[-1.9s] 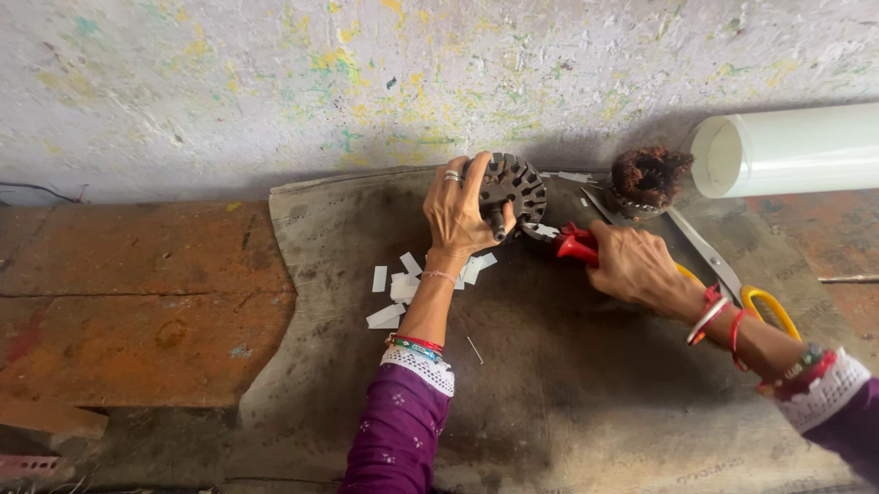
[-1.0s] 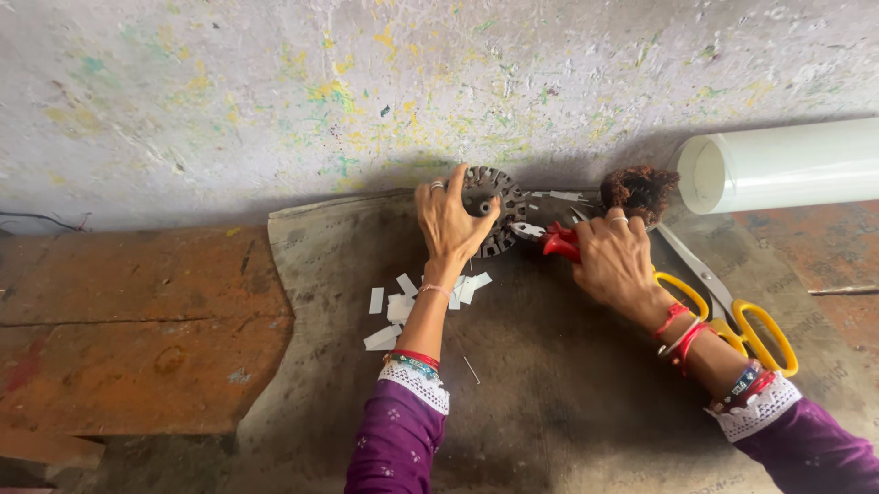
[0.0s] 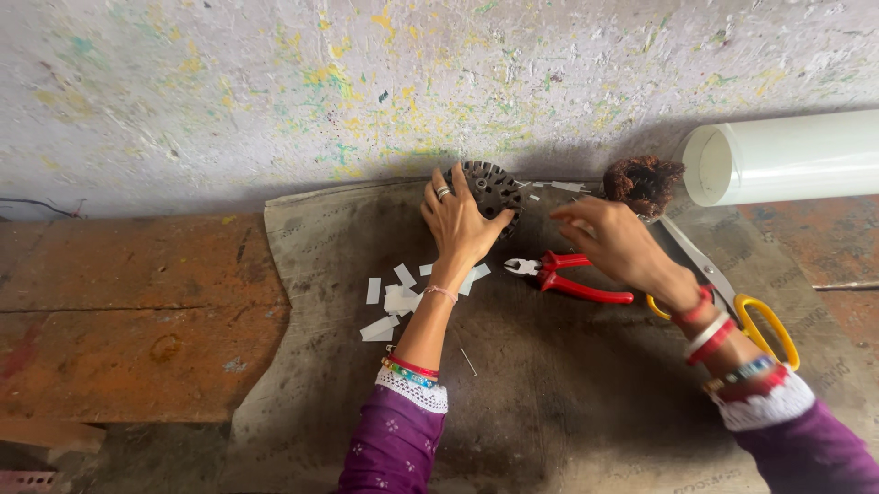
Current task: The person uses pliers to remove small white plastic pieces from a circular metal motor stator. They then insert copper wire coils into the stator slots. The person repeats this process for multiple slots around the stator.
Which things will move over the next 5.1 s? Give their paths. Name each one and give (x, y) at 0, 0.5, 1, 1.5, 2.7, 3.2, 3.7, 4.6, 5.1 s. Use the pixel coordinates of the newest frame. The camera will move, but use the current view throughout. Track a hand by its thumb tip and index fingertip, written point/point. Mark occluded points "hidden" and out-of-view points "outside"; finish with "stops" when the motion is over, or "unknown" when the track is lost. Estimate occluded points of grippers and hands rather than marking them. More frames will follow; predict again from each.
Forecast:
red-handled pliers: (563, 274) (563, 274) (563, 274) (563, 274) (557, 255) (558, 229) stops
left hand: (511, 213)/(454, 163) (496, 212)/(460, 161) (503, 222)/(462, 159) (507, 206)/(460, 163) (498, 193)/(448, 159) stops
right hand: (564, 233)/(554, 214) (513, 218)/(507, 203) (513, 211)/(513, 207) (548, 194)/(540, 187) (583, 264)/(589, 252) (557, 241)/(593, 247) (554, 241)/(589, 244) (555, 241)/(585, 245) (558, 247)/(590, 251)

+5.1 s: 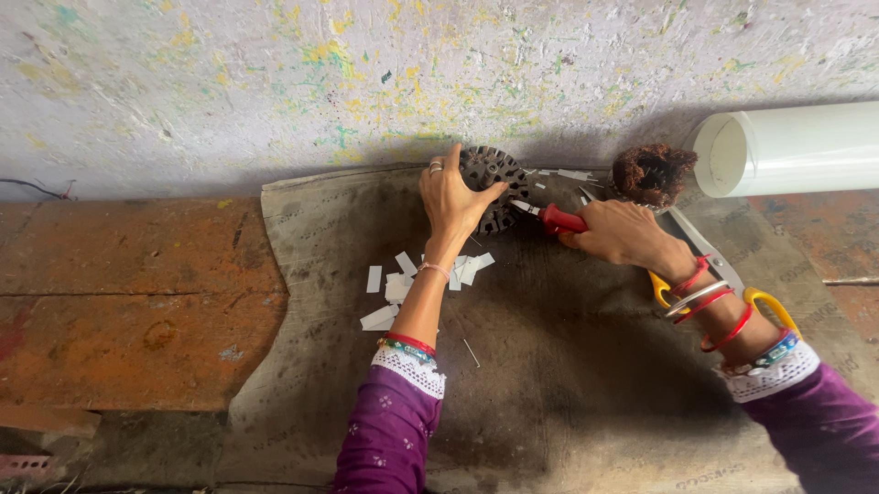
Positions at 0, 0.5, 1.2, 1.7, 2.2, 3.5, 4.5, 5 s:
round metal motor stator: (486, 189) (486, 187) (482, 169) (480, 171) (491, 196) stops
red-handled pliers: (563, 221) (567, 228) (564, 233) (561, 235) (570, 237) (575, 216) (602, 214) (628, 228)
left hand: (505, 185)/(458, 146) (496, 177)/(456, 148) (490, 165)/(449, 123) (492, 171)/(451, 123) (507, 178)/(489, 156) (497, 181)/(482, 149) (522, 212)/(479, 155) (499, 181)/(484, 156)
right hand: (565, 238)/(597, 242) (582, 260)/(580, 255) (561, 263)/(577, 251) (575, 257)/(567, 232) (579, 256)/(595, 244) (591, 231)/(602, 207) (591, 225)/(613, 202) (532, 203)/(525, 186)

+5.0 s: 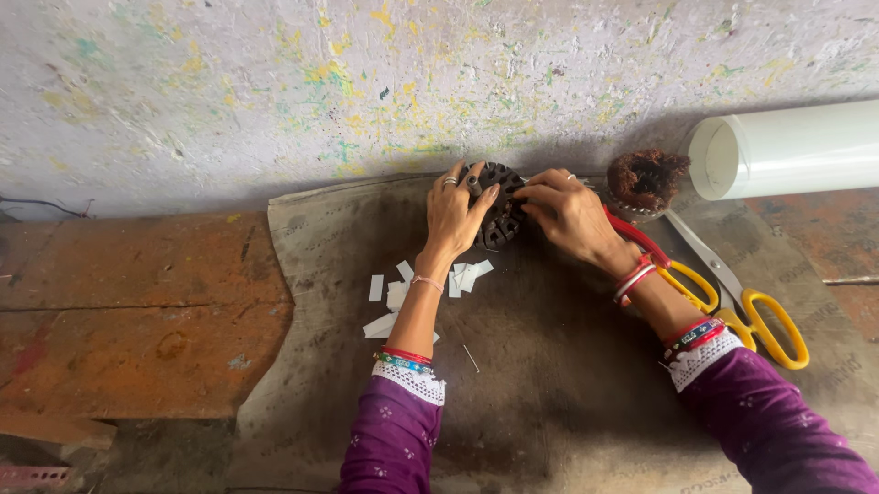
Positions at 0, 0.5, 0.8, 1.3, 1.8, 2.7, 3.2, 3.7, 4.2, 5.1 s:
left hand: (496, 189)/(481, 166) (500, 198)/(493, 166) (504, 198)/(495, 164) (516, 229)/(493, 165) (504, 197)/(493, 167) (506, 198)/(499, 180) (520, 220)/(499, 166) (489, 205)/(488, 161) (471, 185)/(470, 158) (468, 182)/(486, 168)
right hand: (528, 211)/(520, 194) (521, 219)/(513, 208) (539, 211)/(520, 202) (531, 219)/(523, 191) (528, 208)/(531, 196) (544, 193)/(538, 186) (550, 208)/(527, 190) (536, 211)/(531, 197) (519, 221)/(519, 204) (537, 215)/(525, 203)

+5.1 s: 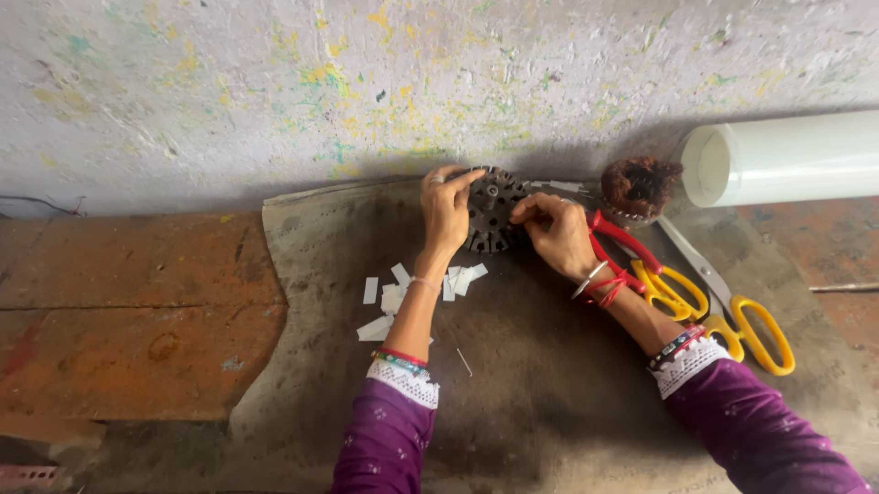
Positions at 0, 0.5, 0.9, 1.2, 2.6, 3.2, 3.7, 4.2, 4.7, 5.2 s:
red-handled pliers: (613, 240) (613, 240) (613, 240) (613, 240) (613, 240) (588, 238) (588, 247) (566, 231) (554, 226) (554, 225)
left hand: (464, 189)/(481, 175) (521, 266)/(479, 169) (507, 256)/(489, 177) (508, 245)/(488, 188) (478, 184)/(482, 184) (477, 210)/(474, 192) (476, 199)/(469, 184) (484, 190)/(476, 183) (479, 189)/(467, 192) (482, 188)/(467, 191)
right hand: (531, 224)/(519, 211) (554, 205)/(542, 186) (541, 229)/(539, 175) (550, 219)/(552, 161) (565, 195)/(561, 182) (588, 281)/(610, 235) (610, 271)/(624, 260) (592, 247)/(599, 216) (578, 250)/(593, 193) (564, 247)/(591, 201)

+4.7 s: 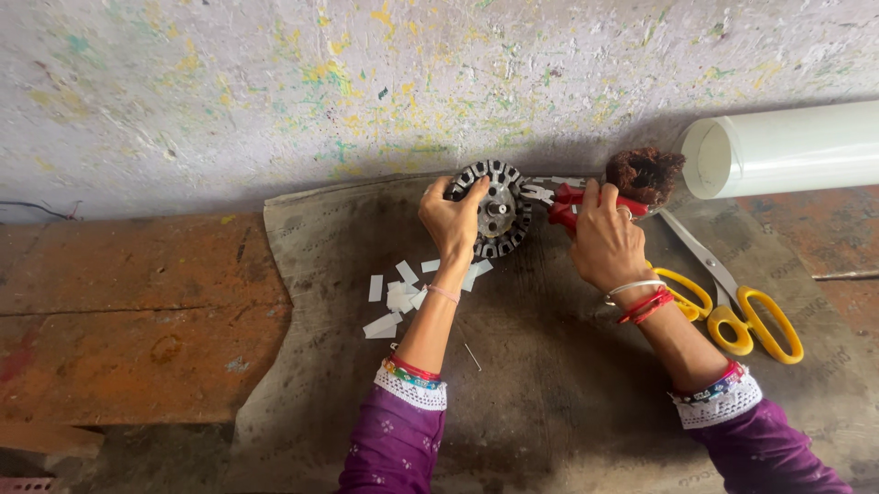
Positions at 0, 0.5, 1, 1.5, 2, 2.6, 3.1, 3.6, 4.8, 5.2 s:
red-handled pliers: (573, 206) (572, 206) (565, 208) (552, 213) (555, 226) (575, 221) (573, 226) (582, 235) stops
right hand: (583, 240)/(598, 182) (570, 237)/(595, 190) (572, 239)/(592, 179) (574, 229)/(583, 176) (567, 245)/(569, 210) (576, 232)/(573, 198) (576, 245)/(577, 202) (575, 265)/(591, 223) (570, 233)/(583, 219) (578, 260)/(567, 245)

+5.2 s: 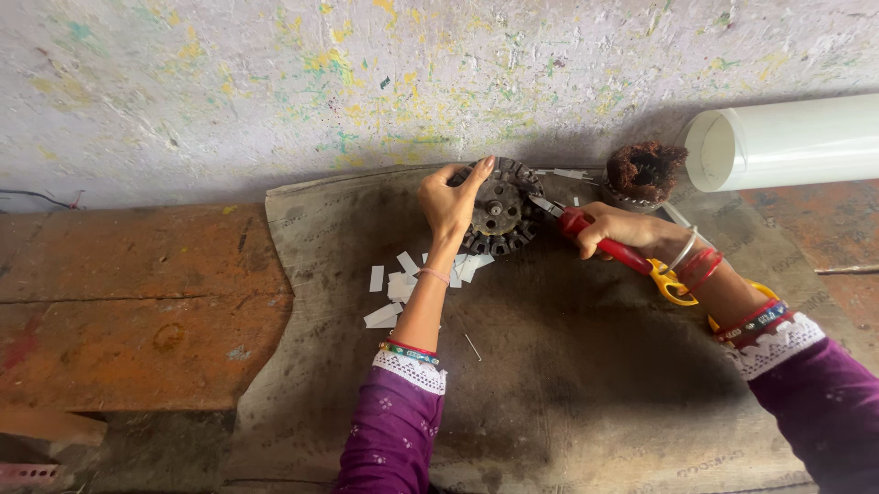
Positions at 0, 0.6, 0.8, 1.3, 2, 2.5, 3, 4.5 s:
red-handled pliers: (580, 226) (588, 248) (626, 230) stops
right hand: (579, 251)/(568, 237) (556, 245)/(592, 231) (533, 180)/(555, 175) (508, 198)/(538, 182) (522, 206)/(529, 191) (525, 194)/(528, 158) (528, 190)/(545, 156) (529, 192)/(526, 146)

